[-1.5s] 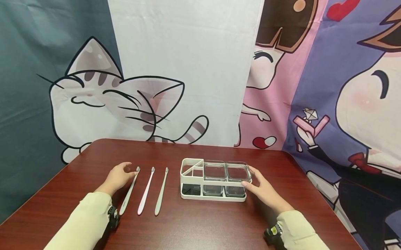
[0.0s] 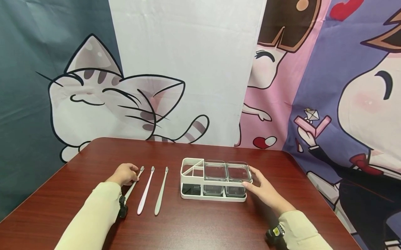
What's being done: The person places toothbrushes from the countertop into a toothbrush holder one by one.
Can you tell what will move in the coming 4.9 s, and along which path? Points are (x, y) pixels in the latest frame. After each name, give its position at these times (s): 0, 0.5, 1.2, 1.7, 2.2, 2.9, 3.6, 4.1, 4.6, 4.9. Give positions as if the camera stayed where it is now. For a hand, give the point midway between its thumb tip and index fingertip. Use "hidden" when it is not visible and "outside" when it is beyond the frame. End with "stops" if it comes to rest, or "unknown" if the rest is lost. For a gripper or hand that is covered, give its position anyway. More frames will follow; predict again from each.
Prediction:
light gray toothbrush: (131, 190) (131, 190) (130, 188) (129, 184) (133, 177) (156, 165) (174, 155) (182, 147) (189, 147) (194, 151)
left hand: (135, 177) (136, 179) (135, 177) (133, 172) (137, 161) (157, 144) (169, 135) (176, 130) (183, 132) (191, 138)

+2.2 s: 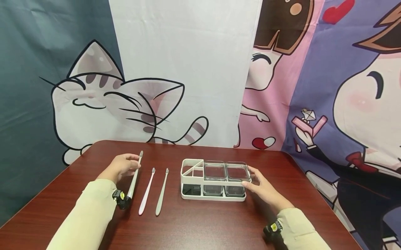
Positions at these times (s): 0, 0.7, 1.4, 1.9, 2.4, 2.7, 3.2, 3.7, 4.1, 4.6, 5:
light gray toothbrush: (135, 178) (157, 165) (174, 155) (182, 147) (188, 147) (193, 151) (198, 160) (200, 167) (201, 169) stops
left hand: (138, 163) (157, 145) (169, 136) (175, 131) (183, 133) (190, 139) (196, 146) (199, 152) (200, 156) (202, 158) (202, 159)

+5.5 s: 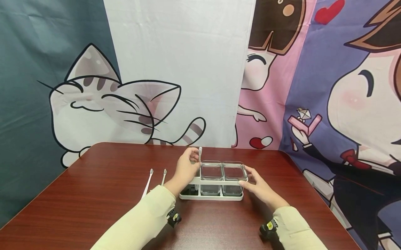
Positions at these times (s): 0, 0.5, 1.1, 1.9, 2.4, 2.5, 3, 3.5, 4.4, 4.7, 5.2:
left hand: (199, 158) (196, 156) (182, 154) (157, 156) (151, 161) (150, 162) (146, 169) (146, 173) (148, 179) stops

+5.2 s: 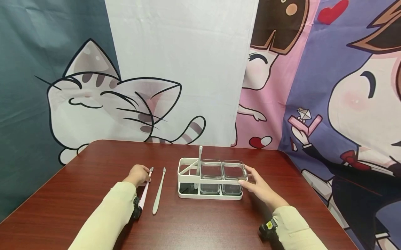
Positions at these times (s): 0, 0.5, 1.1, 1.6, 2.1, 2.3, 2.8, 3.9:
pink toothbrush: (145, 191) (145, 190) (146, 183) (152, 175) (159, 164) (162, 160) (170, 155) (185, 146)
left hand: (148, 179) (148, 178) (147, 168) (152, 158) (157, 146) (159, 142) (164, 138) (178, 131)

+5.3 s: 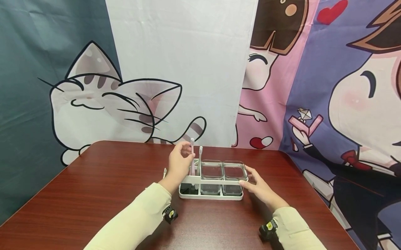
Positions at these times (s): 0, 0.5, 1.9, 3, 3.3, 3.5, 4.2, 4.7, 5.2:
pale green toothbrush: (165, 173) (165, 173) (165, 173) (165, 173) (165, 173) (165, 173) (165, 173) (165, 173) (160, 191)
left hand: (192, 150) (192, 154) (191, 158) (169, 155) (166, 156) (164, 158) (160, 166) (160, 170) (162, 175)

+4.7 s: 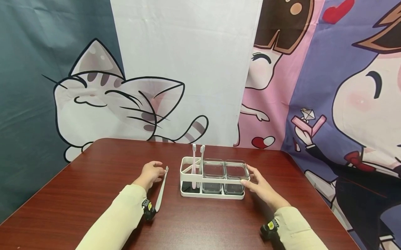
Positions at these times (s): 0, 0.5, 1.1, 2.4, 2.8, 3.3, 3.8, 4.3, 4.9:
pale green toothbrush: (162, 190) (162, 189) (162, 188) (160, 188) (160, 184) (161, 175) (159, 170) (165, 164) (174, 154)
left hand: (162, 169) (164, 173) (163, 177) (164, 176) (163, 169) (162, 158) (164, 149) (166, 142) (169, 136)

